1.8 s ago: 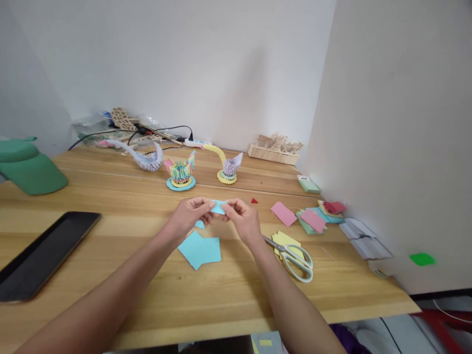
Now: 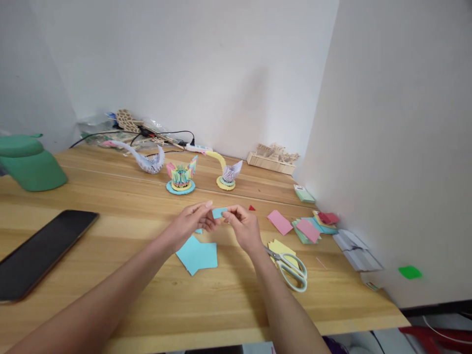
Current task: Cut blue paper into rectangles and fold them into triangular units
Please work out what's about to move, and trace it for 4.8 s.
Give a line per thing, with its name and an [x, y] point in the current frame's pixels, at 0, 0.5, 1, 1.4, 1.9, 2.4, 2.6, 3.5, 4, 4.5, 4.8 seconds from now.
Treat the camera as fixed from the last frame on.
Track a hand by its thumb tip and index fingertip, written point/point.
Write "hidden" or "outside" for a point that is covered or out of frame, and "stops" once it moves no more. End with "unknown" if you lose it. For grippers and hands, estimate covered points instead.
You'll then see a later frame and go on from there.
small folded light blue paper: [219, 212] [217, 214] [217, 212] [214, 212] [216, 211] [215, 211] [216, 213] [215, 217] [209, 205] [212, 208] [214, 207]
left hand: [215, 205]/[216, 218] [215, 212]/[213, 218] [216, 210]/[215, 220] [214, 208]/[207, 219] [212, 206]/[216, 210] [214, 210]/[217, 207] [214, 212]/[217, 207] [215, 219]/[220, 208] [211, 204]/[209, 217] [214, 209]/[210, 221] [216, 212]/[215, 222]
right hand: [224, 213]/[223, 215] [225, 213]/[222, 215] [222, 214]/[222, 202] [223, 216]/[214, 212] [225, 215]/[218, 213] [222, 214]/[217, 212] [221, 216]/[216, 216] [225, 216]/[220, 219] [227, 215]/[218, 204] [224, 216]/[215, 217] [225, 214]/[220, 216]

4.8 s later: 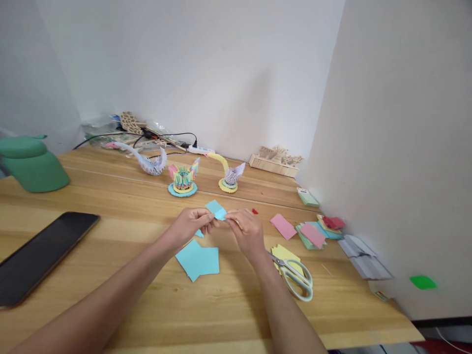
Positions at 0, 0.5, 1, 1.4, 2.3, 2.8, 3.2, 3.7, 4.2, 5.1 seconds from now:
small folded light blue paper: [217, 210] [218, 209] [218, 209] [218, 209] [219, 209] [216, 211] [219, 213] [222, 216] [221, 220] [222, 221]

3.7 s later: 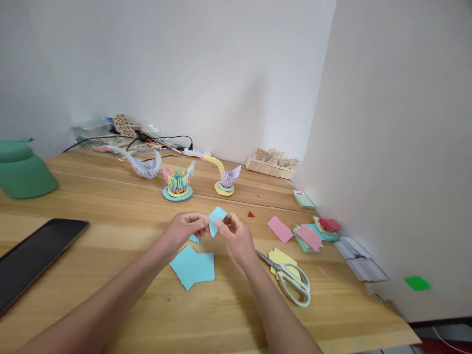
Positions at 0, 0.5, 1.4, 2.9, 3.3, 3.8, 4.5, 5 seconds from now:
small folded light blue paper: [216, 220] [215, 224] [216, 225] [214, 229] [215, 237] [214, 215] stops
left hand: [211, 221]/[208, 230] [211, 221]/[206, 232] [211, 216]/[208, 230] [215, 222]/[211, 233] [216, 230]/[213, 238] [210, 217]/[210, 225] [211, 224]/[213, 233] [211, 226]/[213, 233]
right hand: [216, 221]/[218, 219] [219, 221]/[217, 216] [227, 224]/[217, 226] [221, 220]/[219, 228] [220, 225]/[220, 231] [217, 228]/[216, 220] [223, 218]/[224, 225] [223, 219]/[225, 226]

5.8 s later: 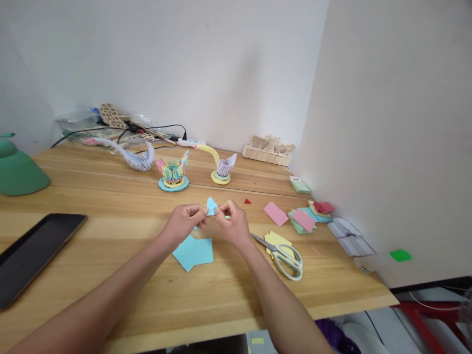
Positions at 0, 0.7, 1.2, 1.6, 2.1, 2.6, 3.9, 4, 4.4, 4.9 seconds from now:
small folded light blue paper: [212, 206] [211, 207] [218, 212] [217, 210] [212, 211] [208, 212] [208, 220] [207, 220] [207, 218] [210, 201]
left hand: [210, 211]/[207, 222] [211, 213]/[206, 223] [216, 218]/[210, 229] [211, 212]/[208, 222] [208, 204]/[210, 217] [213, 212]/[207, 220] [213, 213]/[207, 226] [212, 212]/[208, 224] [213, 211]/[210, 216] [206, 206]/[204, 213]
right hand: [216, 209]/[221, 216] [215, 209]/[216, 206] [220, 204]/[216, 213] [233, 196]/[223, 203] [222, 209]/[215, 209] [215, 209]/[217, 215] [217, 211]/[214, 209] [215, 211]/[213, 210] [216, 210]/[219, 217] [214, 209]/[212, 213]

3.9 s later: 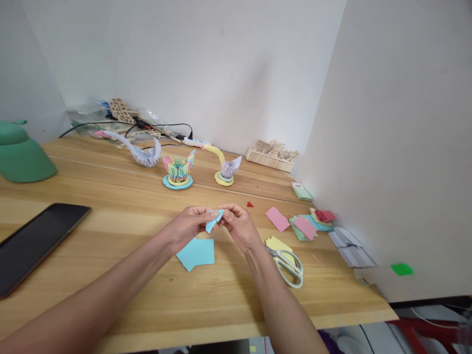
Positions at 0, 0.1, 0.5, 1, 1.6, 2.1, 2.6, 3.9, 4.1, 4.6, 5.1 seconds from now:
small folded light blue paper: [214, 220] [213, 220] [213, 218] [217, 201] [219, 201] [220, 203] [218, 208] [212, 215] [216, 212] [213, 212] [222, 206]
left hand: [220, 213]/[213, 226] [219, 212]/[213, 224] [219, 212]/[215, 216] [213, 206]/[210, 213] [216, 208]/[212, 215] [217, 210]/[214, 216] [213, 211]/[211, 218] [216, 215]/[212, 225] [218, 216]/[213, 224] [216, 216]/[213, 221] [214, 213]/[216, 216]
right hand: [223, 212]/[220, 210] [222, 211]/[219, 210] [222, 211]/[225, 218] [220, 209]/[218, 213] [216, 213]/[216, 216] [217, 212]/[220, 220] [230, 210]/[228, 199] [219, 215]/[220, 214] [219, 213]/[223, 205] [218, 213]/[216, 209] [228, 207]/[228, 210]

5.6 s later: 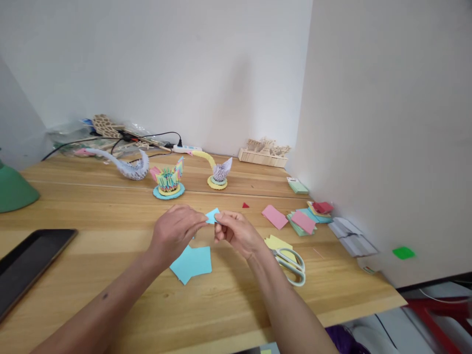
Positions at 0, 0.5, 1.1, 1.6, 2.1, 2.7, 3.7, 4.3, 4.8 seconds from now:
right hand: [216, 216]/[216, 227] [213, 217]/[216, 230] [211, 220]/[213, 227] [212, 218]/[213, 227] [212, 216]/[216, 226] [211, 215]/[212, 222] [213, 214]/[212, 217] [213, 215]/[211, 215] [214, 215]/[214, 218]

